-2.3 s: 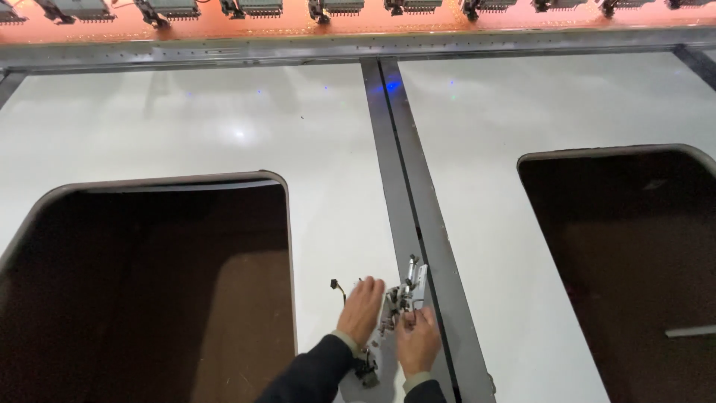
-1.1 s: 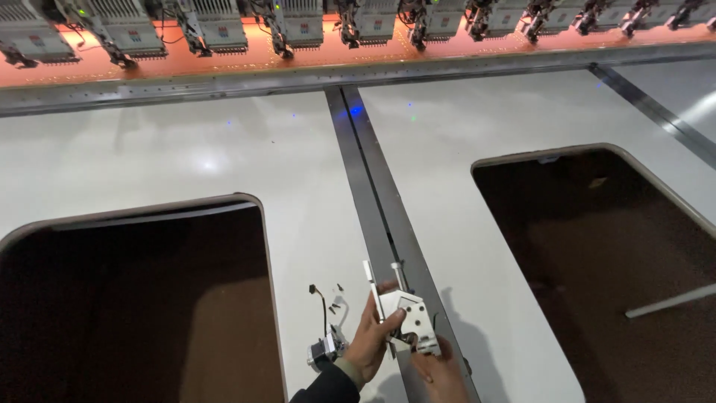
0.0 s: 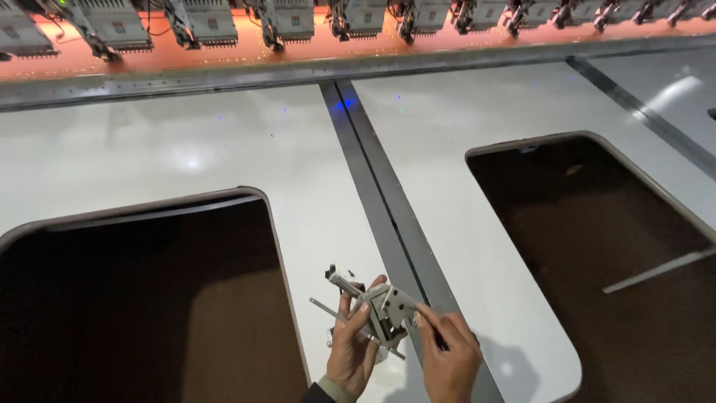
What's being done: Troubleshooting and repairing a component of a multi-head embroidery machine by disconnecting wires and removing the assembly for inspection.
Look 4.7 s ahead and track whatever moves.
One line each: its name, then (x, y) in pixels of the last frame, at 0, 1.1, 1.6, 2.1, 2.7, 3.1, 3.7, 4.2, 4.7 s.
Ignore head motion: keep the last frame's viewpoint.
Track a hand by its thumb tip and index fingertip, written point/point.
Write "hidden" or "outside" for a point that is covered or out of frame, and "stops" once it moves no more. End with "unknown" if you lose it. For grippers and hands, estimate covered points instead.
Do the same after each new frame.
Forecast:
silver metal bracket assembly with rods: (384, 312) (432, 288) (431, 298) (440, 305) (445, 333) (445, 337) (438, 333) (433, 333) (433, 327)
dark L-shaped hex key: (434, 334) (466, 287) (464, 297) (464, 312) (465, 315) (466, 318) (467, 323) (468, 327) (472, 319)
left hand: (367, 301)/(361, 283) (435, 292)/(406, 277) (422, 284)/(406, 276) (425, 289)/(421, 283) (424, 297)/(438, 306) (435, 304)/(442, 312) (420, 302)/(429, 311) (415, 302)/(423, 310) (415, 301)/(418, 304)
right hand: (419, 315)/(419, 303) (454, 280)/(452, 279) (452, 293)/(450, 288) (464, 303)/(463, 292) (464, 299)/(468, 279) (443, 298)/(443, 262) (469, 299)/(453, 284) (456, 330)/(453, 313) (455, 314)/(449, 314)

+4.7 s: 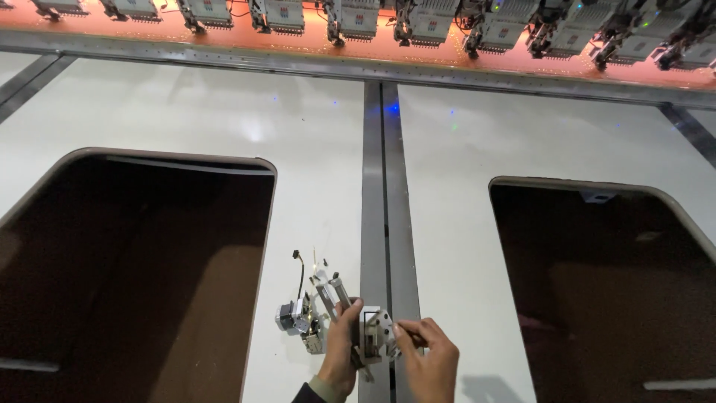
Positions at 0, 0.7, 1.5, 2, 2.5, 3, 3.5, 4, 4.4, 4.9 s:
silver metal bracket assembly with rods: (370, 332) (374, 321) (377, 323) (374, 320) (375, 325) (375, 345) (378, 363) (372, 350) (370, 353) (374, 357)
dark L-shaped hex key: (414, 338) (409, 329) (395, 336) (393, 334) (392, 327) (396, 339) (404, 319) (386, 347) (382, 329) (379, 332)
left hand: (359, 300)/(366, 306) (376, 310)/(363, 299) (358, 297)/(362, 292) (355, 299)/(359, 297) (362, 308)/(358, 302) (363, 311)/(373, 324) (368, 323)/(377, 330) (355, 316)/(368, 321) (355, 316)/(367, 321) (359, 323)/(371, 324)
right hand: (397, 327)/(394, 326) (394, 322)/(392, 328) (389, 347)/(397, 334) (392, 344)/(394, 330) (395, 325)/(398, 333) (388, 339)/(397, 344) (414, 303)/(422, 282) (377, 396)/(376, 395) (404, 335)/(385, 318) (402, 354)/(380, 324)

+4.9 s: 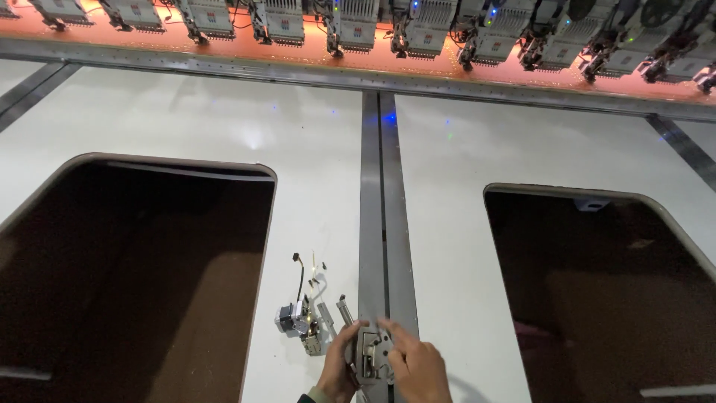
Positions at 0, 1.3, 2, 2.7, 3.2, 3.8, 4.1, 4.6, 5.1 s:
silver metal bracket assembly with rods: (373, 355) (375, 353) (372, 339) (370, 339) (366, 335) (364, 331) (359, 326) (364, 315) (361, 327)
dark L-shaped hex key: (377, 330) (402, 338) (431, 347) (425, 347) (405, 331) (402, 328) (387, 323) (384, 325) (388, 333)
left hand: (358, 322)/(369, 323) (360, 324)/(363, 321) (360, 326)/(363, 314) (356, 322)/(365, 322) (368, 326)/(349, 308) (377, 333)/(350, 308) (369, 322)/(344, 309) (375, 308)/(356, 308) (363, 304)/(353, 309)
right hand: (400, 351)/(379, 323) (409, 344)/(406, 341) (460, 331)/(462, 313) (416, 340)/(412, 340) (394, 323)/(394, 324) (390, 320)/(390, 327) (386, 331)/(384, 313) (383, 322)/(385, 328) (373, 330)/(383, 328)

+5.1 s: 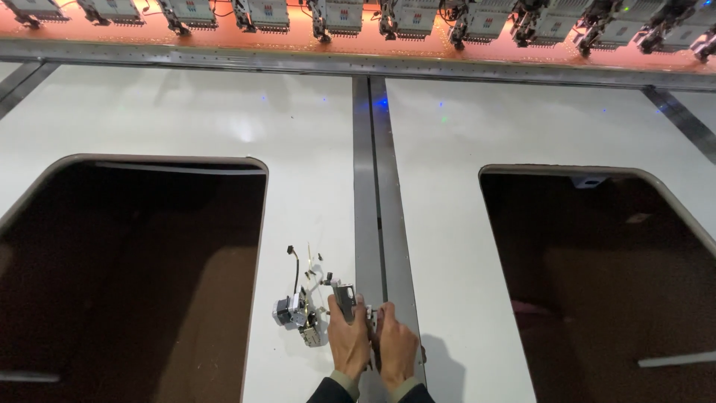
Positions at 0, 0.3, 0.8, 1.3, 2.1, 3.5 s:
silver metal bracket assembly with rods: (359, 318) (367, 338) (357, 345) (352, 341) (354, 348) (350, 368)
dark L-shaped hex key: (386, 321) (389, 326) (393, 334) (364, 345) (384, 348) (374, 352)
left hand: (359, 295)/(350, 300) (350, 294)/(368, 320) (355, 300)/(353, 305) (341, 300)/(344, 309) (338, 307)/(365, 329) (340, 330)/(351, 333)
right hand: (372, 319)/(382, 317) (388, 330)/(386, 321) (403, 329)/(407, 317) (365, 356)/(352, 345) (377, 340)/(381, 358) (369, 355)/(365, 351)

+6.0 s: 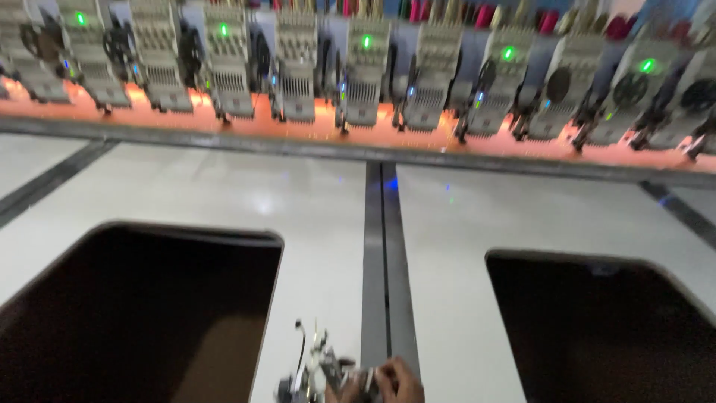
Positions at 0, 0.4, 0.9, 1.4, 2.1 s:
silver metal bracket assembly with rods: (358, 384) (358, 393) (347, 389) (334, 391) (329, 348)
dark L-shaped hex key: hidden (390, 376) (377, 390) (363, 386) hidden
left hand: (359, 374)/(354, 365) (348, 365)/(351, 366) (354, 375)/(343, 366) (337, 369)/(331, 367) (322, 328)/(316, 321)
right hand: (379, 370)/(380, 378) (383, 373)/(380, 364) (364, 387)/(365, 389) (356, 390)/(352, 383) (352, 387)/(345, 368)

